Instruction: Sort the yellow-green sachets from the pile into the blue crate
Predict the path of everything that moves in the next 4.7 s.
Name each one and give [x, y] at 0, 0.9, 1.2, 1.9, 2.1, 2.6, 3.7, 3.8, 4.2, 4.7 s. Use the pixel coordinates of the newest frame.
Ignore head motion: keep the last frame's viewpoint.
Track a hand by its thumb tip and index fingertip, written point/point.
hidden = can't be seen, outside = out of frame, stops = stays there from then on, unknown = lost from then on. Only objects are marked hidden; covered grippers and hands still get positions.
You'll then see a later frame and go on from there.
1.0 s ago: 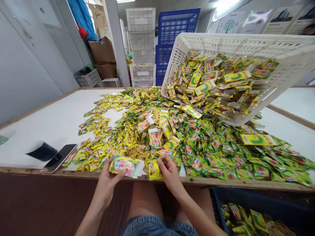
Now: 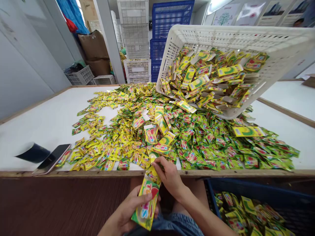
small yellow-green carton: [147, 202] [146, 160] [142, 163] [143, 159] [144, 160] stops
bunch of yellow-green sachets: [153, 174] [146, 157] hidden hidden hidden hidden hidden hidden hidden hidden
left hand: [153, 192]/[155, 193] [153, 164]/[151, 156] [149, 165]/[147, 154] [144, 160]/[139, 153] [143, 160]/[143, 158] [142, 162]/[145, 159] [142, 160]/[145, 157] [142, 160]/[145, 157] [142, 160]/[141, 153] [143, 165]/[142, 157]
right hand: [155, 165]/[153, 166] [150, 158]/[149, 157] [144, 160]/[145, 160] [151, 160]/[150, 155] [149, 159]/[145, 159] [147, 162]/[145, 159] [150, 159]/[150, 160] [150, 160]/[149, 161] [152, 158]/[153, 159] [151, 155]/[152, 160]

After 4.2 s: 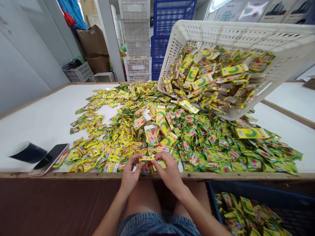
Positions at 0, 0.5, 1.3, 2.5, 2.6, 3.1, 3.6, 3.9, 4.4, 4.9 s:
small yellow-green carton: [147, 164] [147, 166] [148, 167] outside hidden hidden hidden hidden hidden hidden
small yellow-green carton: [163, 149] [163, 149] [163, 149] [163, 149] [163, 149] [168, 158] [109, 175] [106, 180] [115, 169] [119, 166]
bunch of yellow-green sachets: hidden hidden hidden hidden hidden hidden hidden [124, 164] [155, 161] [151, 163]
left hand: [143, 163]/[142, 156] [145, 168]/[143, 160] [145, 166]/[148, 164] [157, 159]/[159, 155] [157, 163]/[159, 158] [154, 167]/[155, 162] [115, 166]/[112, 159] [110, 170]/[108, 163] [125, 163]/[125, 159] [127, 159]/[128, 153]
right hand: [154, 161]/[156, 163] [153, 158]/[154, 163] [154, 164]/[153, 165] [235, 183]/[233, 172] [194, 170]/[192, 160] [172, 167]/[173, 160] [147, 170]/[145, 170] [124, 165]/[127, 161] [156, 155]/[157, 155] [149, 165]/[150, 156]

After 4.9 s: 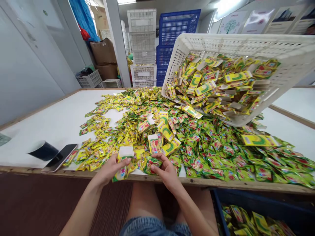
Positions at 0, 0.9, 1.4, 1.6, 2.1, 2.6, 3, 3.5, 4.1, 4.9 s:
small yellow-green carton: [123, 165] [145, 175] [153, 167] [152, 166] [151, 168] [152, 163] [152, 162] [148, 162] [148, 165] [149, 166]
bunch of yellow-green sachets: [154, 164] [160, 164] [158, 156] [156, 157] [154, 158] [154, 157] hidden hidden hidden hidden
left hand: [131, 159]/[132, 154] [152, 172]/[152, 163] [164, 169]/[161, 166] [163, 167]/[160, 163] [162, 171]/[159, 166] [162, 166]/[160, 161] [160, 165]/[159, 160] [155, 165]/[154, 159] [145, 164]/[146, 163] [146, 161]/[148, 158]
right hand: [152, 166]/[153, 158] [159, 162]/[156, 160] [161, 156]/[159, 157] [161, 157]/[156, 157] [157, 154]/[153, 153] [158, 157]/[156, 155] [157, 161]/[153, 156] [147, 164]/[150, 166] [153, 163]/[149, 162] [152, 161]/[150, 160]

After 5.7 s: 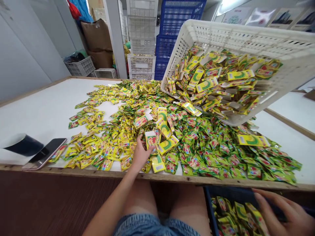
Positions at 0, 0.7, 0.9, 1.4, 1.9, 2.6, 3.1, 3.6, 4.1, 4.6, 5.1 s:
small yellow-green carton: [151, 141] [120, 164] [123, 167] [124, 174] [137, 173] [143, 164] [142, 162] [142, 164] [143, 166] [143, 166] [176, 174]
bunch of yellow-green sachets: hidden [175, 160] [165, 159] [146, 164] [152, 159] [146, 155] hidden hidden hidden hidden hidden
left hand: [152, 146]/[144, 136] [121, 160]/[120, 153] [124, 160]/[125, 155] [129, 164]/[130, 161] [143, 166]/[143, 160] [154, 165]/[151, 162] [150, 163]/[147, 155] [143, 163]/[140, 156] [141, 163]/[143, 158] [142, 157]/[143, 156] [140, 161]/[140, 153]
right hand: [247, 196]/[246, 191] [176, 158]/[175, 155] [163, 159]/[165, 159] [146, 162]/[148, 161] [149, 160]/[150, 155] [152, 154]/[145, 153] [145, 161]/[145, 162] [150, 160]/[147, 158] [148, 161]/[146, 159] [148, 156]/[147, 157] [184, 170]/[179, 165]

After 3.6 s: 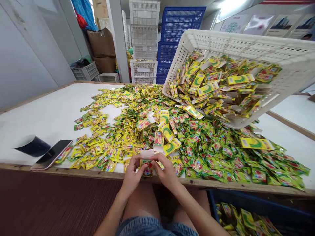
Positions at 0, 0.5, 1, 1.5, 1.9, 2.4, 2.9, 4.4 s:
small yellow-green carton: [147, 164] [147, 166] [148, 166] [180, 175] hidden hidden hidden hidden
small yellow-green carton: [162, 161] [162, 161] [162, 161] [162, 161] [165, 160] [149, 155] [128, 169] [157, 166]
bunch of yellow-green sachets: hidden hidden hidden hidden [198, 165] [200, 166] [154, 160] [164, 154]
left hand: [147, 164]/[144, 158] [145, 164]/[147, 160] [146, 159]/[147, 158] [144, 162]/[144, 155] [165, 160]/[154, 147] [144, 154]/[140, 146] [128, 158]/[130, 153] [160, 158]/[160, 153]
right hand: [154, 161]/[151, 160] [152, 162]/[150, 161] [152, 158]/[151, 158] [188, 172]/[182, 167] [213, 185]/[208, 182] [198, 165]/[200, 160] [153, 158]/[155, 159] [165, 154]/[164, 149]

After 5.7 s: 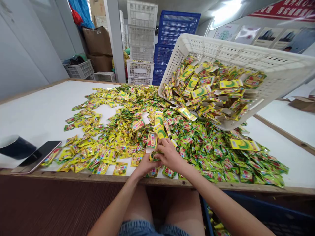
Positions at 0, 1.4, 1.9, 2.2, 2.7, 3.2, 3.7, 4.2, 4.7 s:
small yellow-green carton: [172, 144] [172, 144] [172, 144] [172, 144] [172, 144] [173, 149] [156, 148] [153, 160] [158, 168]
bunch of yellow-green sachets: hidden hidden hidden hidden hidden [172, 170] [170, 169] [163, 157] [172, 167]
left hand: [163, 163]/[161, 160] [150, 163]/[147, 157] [151, 164]/[153, 162] [153, 162]/[154, 159] [152, 163]/[153, 161] [168, 157]/[166, 146] [155, 150]/[153, 144] [151, 157]/[149, 153] [157, 161]/[157, 161]
right hand: [156, 155]/[156, 154] [158, 160]/[154, 159] [157, 163]/[153, 162] [156, 162]/[154, 160] [157, 165]/[154, 161] [274, 213]/[270, 211] [171, 168]/[171, 163] [162, 159]/[164, 155] [172, 169]/[175, 166]

